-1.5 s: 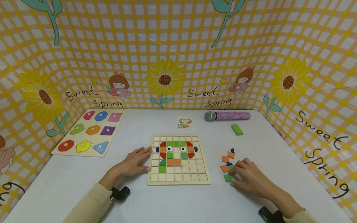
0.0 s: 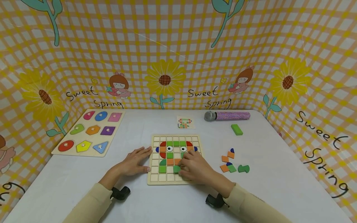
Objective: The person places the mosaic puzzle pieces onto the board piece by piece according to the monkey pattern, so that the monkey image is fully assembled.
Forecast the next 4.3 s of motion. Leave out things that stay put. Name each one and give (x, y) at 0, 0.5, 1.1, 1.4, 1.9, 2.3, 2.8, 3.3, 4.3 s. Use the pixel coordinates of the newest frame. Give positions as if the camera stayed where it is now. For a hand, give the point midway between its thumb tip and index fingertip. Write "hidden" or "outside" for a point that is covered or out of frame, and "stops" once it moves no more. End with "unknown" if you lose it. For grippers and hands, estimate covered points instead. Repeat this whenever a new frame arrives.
orange square tile: (224, 168) (224, 168) (224, 168) (224, 168) (224, 168) (225, 168) (224, 168) (218, 168) (181, 169)
right hand: (188, 168) (182, 168) (185, 168) (201, 167) (225, 168) (232, 168) (234, 167) (228, 166) (192, 168)

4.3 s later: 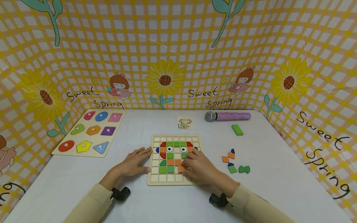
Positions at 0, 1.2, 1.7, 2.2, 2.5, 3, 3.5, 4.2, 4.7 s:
green quarter-circle tile: (247, 169) (247, 169) (247, 169) (247, 168) (247, 167) (246, 166) (241, 164) (203, 166) (189, 169)
right hand: (192, 169) (197, 166) (228, 168) (250, 169) (254, 168) (253, 166) (248, 164) (211, 166) (196, 168)

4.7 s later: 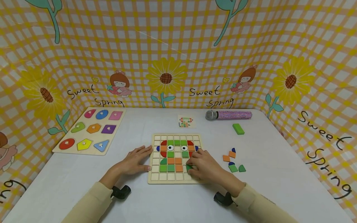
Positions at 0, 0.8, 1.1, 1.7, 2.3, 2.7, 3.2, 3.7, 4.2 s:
orange square tile: (226, 158) (226, 158) (226, 158) (226, 158) (226, 159) (226, 158) (223, 159) (199, 162) (174, 171)
right hand: (196, 167) (194, 168) (194, 168) (211, 161) (232, 158) (235, 158) (232, 158) (208, 162) (184, 170)

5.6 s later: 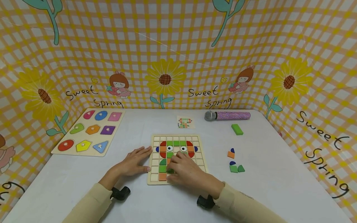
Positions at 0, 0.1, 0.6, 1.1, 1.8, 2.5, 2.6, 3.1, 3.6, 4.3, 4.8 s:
green square tile: (234, 168) (234, 168) (234, 168) (234, 167) (233, 168) (211, 168) (203, 168) (181, 173) (171, 176) stops
right hand: (177, 173) (180, 172) (214, 165) (239, 167) (243, 169) (222, 168) (214, 168) (192, 172) (183, 175) (182, 175) (208, 160)

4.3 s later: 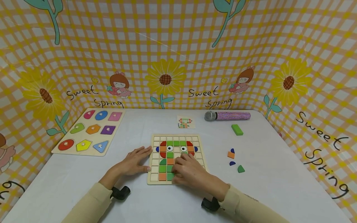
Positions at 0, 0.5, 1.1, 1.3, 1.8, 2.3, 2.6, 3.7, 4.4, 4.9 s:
orange square tile: (231, 155) (231, 155) (231, 154) (231, 154) (231, 155) (221, 158) (203, 166) (178, 176) stops
right hand: (182, 175) (208, 160) (233, 152) (236, 154) (238, 154) (230, 157) (211, 165) (188, 175) (200, 170) (232, 165)

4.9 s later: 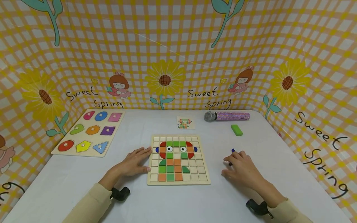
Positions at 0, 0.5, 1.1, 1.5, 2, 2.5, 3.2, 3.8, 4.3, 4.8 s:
green quarter-circle tile: (240, 168) (240, 168) (242, 167) (240, 167) (207, 164) (174, 171) (154, 176) stops
right hand: (232, 166) (246, 167) (253, 169) (250, 168) (219, 165) (186, 171) (167, 176) (166, 176) (179, 169) (217, 162)

